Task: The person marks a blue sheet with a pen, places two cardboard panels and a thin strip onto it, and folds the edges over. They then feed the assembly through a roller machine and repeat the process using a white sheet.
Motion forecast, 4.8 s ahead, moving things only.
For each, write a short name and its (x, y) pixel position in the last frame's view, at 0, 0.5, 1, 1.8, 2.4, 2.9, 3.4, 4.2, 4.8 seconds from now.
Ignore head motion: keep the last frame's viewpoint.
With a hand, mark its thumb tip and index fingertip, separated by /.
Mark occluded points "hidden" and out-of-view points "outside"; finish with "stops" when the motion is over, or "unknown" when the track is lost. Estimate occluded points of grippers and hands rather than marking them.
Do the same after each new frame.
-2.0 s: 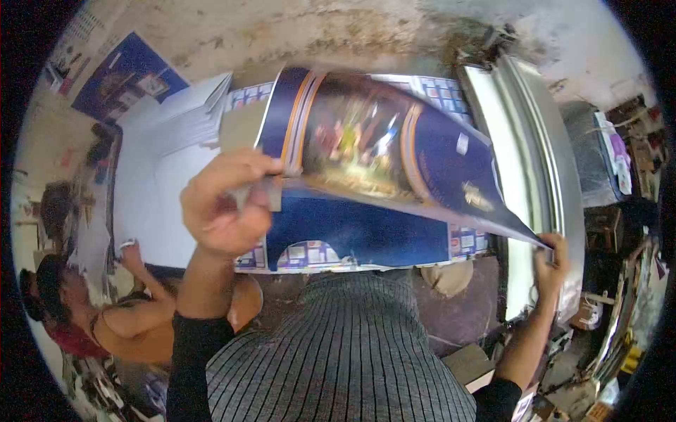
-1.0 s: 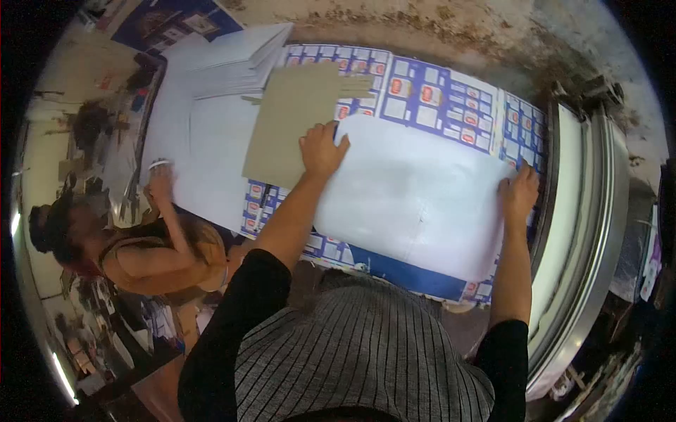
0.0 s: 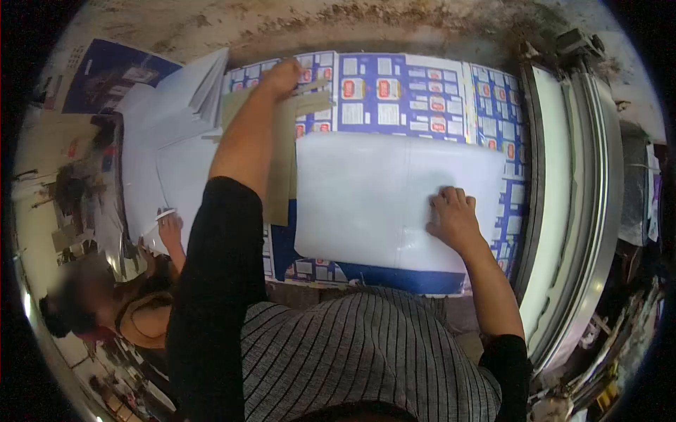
thin cardboard strip: hidden hidden (293, 61) (359, 153) (418, 196) (411, 201) (403, 204) stops
left hand: (303, 66)/(296, 68) (312, 73)/(307, 67) (281, 38)/(279, 39) (384, 93)/(385, 77) (403, 261)/(398, 250) (386, 259)/(391, 248) (392, 255)/(393, 238) (393, 256)/(395, 233) (392, 256)/(396, 233)
right hand: (434, 225)/(435, 200) (433, 225)/(435, 201) (432, 223)/(434, 201) (430, 212)/(435, 189) (422, 175)/(425, 157) (411, 182)/(413, 166) (401, 182)/(403, 169) stops

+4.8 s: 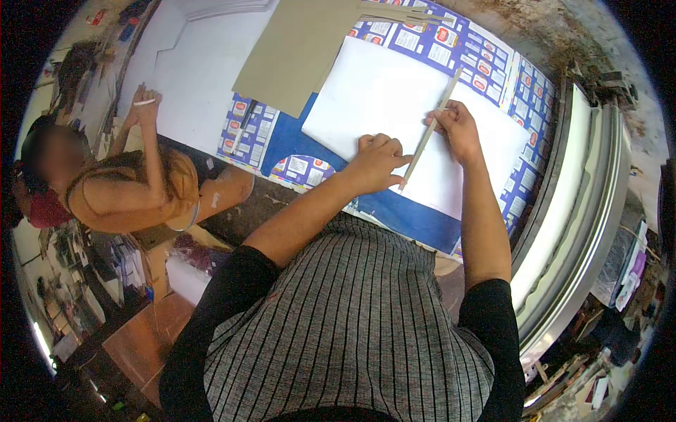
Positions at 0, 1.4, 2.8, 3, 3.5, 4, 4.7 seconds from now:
left hand: (400, 181)/(412, 158) (399, 180)/(415, 149) stops
right hand: (436, 108)/(440, 101) (450, 91)/(460, 78) (448, 90)/(455, 75) (448, 90)/(456, 75) (449, 90)/(458, 75) (451, 88)/(460, 73) (441, 71)/(442, 69)

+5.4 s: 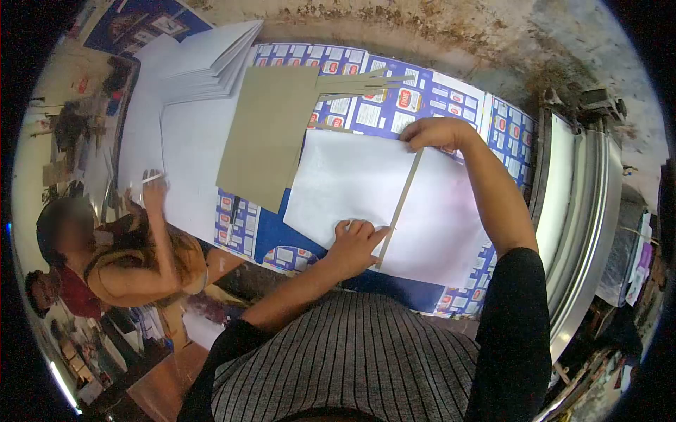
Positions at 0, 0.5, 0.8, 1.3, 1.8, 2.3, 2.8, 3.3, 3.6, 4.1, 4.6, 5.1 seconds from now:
left hand: (373, 260)/(388, 226) (374, 261)/(387, 226) (382, 255)/(391, 224) (396, 204)/(408, 164) (393, 205)/(409, 162) (393, 204)/(409, 162) (385, 235)/(403, 189) (379, 246)/(398, 196) unknown
right hand: (410, 148)/(401, 143) (426, 152)/(416, 129) (431, 150)/(433, 135) (411, 186)/(418, 160) (409, 186)/(415, 160) (410, 186)/(416, 160) (394, 245)/(406, 211) (387, 251)/(402, 212) (391, 247)/(401, 212) (393, 243)/(401, 211) (399, 226)/(407, 201) (410, 182)/(418, 160)

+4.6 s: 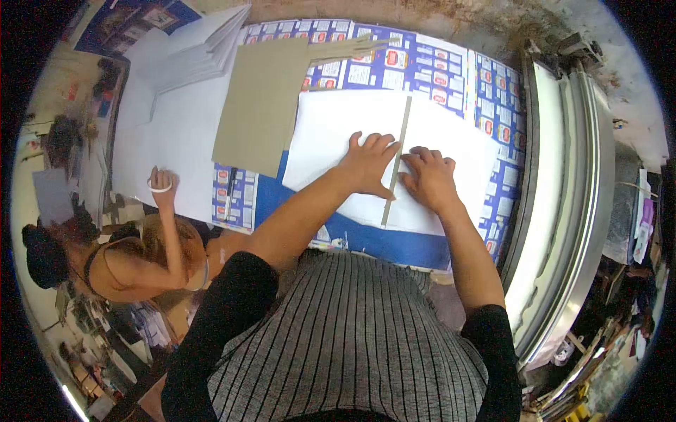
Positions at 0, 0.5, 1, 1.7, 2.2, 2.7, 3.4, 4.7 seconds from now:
printed cover sheet with white back: (393, 161) (393, 161) (393, 161) (397, 156) (401, 162) (401, 163) (407, 163) (387, 160)
left hand: (386, 194)/(395, 142) (390, 188)/(399, 133) (392, 182)/(399, 134) (416, 106)/(415, 90) (412, 115)/(418, 97) (459, 123)/(456, 113) (464, 121)/(464, 107) (235, 127)/(207, 125)
right hand: (401, 175)/(406, 149) (407, 132)/(411, 110) (410, 131)/(410, 111) (426, 108)/(429, 99) (472, 125)/(470, 115) (476, 127)/(476, 118) (460, 243)/(464, 236) (445, 230)/(458, 218)

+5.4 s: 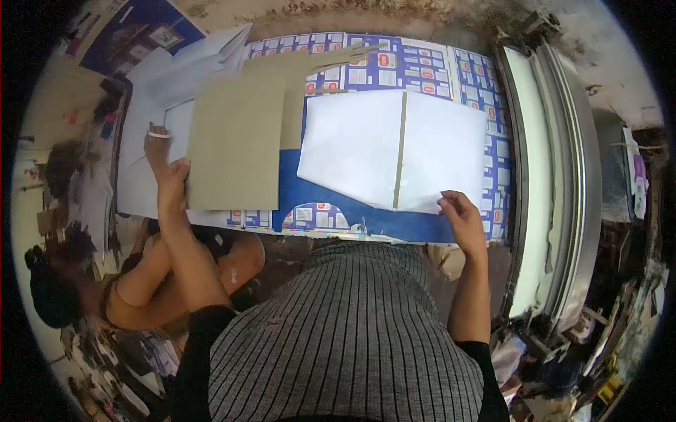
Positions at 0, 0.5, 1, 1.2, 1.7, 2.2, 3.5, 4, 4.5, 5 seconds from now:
grey cardboard panel: (237, 141) (457, 145) (442, 154) (443, 155) (442, 154) stops
left hand: (186, 157)/(191, 154) (402, 159)/(398, 146) (396, 184)/(400, 152) (399, 184)/(401, 148) (398, 194)/(402, 147) stops
right hand: (442, 200)/(443, 191) (492, 165)/(496, 149) (477, 164)/(482, 150) (477, 166)/(482, 152) (476, 165)/(481, 152) (476, 166)/(482, 153) (471, 162)/(477, 151) stops

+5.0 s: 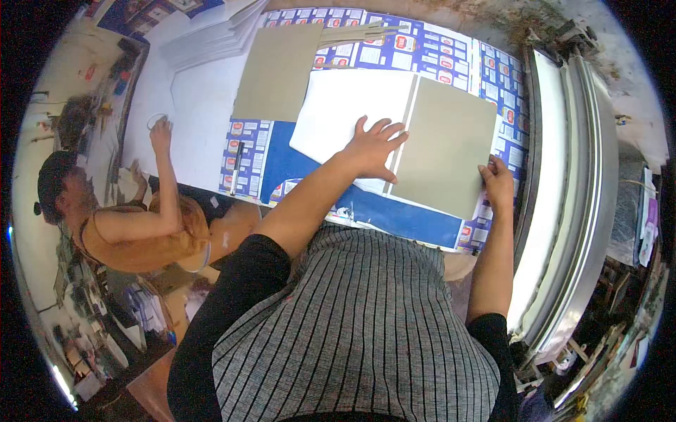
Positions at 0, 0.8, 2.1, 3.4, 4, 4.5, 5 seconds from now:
printed cover sheet with white back: (397, 134) (397, 134) (397, 134) (397, 134) (397, 134) (397, 134) (386, 151)
thin cardboard strip: (402, 133) (402, 133) (402, 133) (402, 133) (402, 133) (402, 133) (389, 150)
grey cardboard panel: (445, 147) (444, 147) (446, 147) (441, 144) (442, 140) (443, 142) (438, 164)
right hand: (479, 164)/(488, 154) (480, 165)/(489, 154) (477, 164)/(486, 152) (472, 164)/(488, 153) (423, 110)/(429, 91) (429, 110)/(437, 90) (481, 127)/(496, 130)

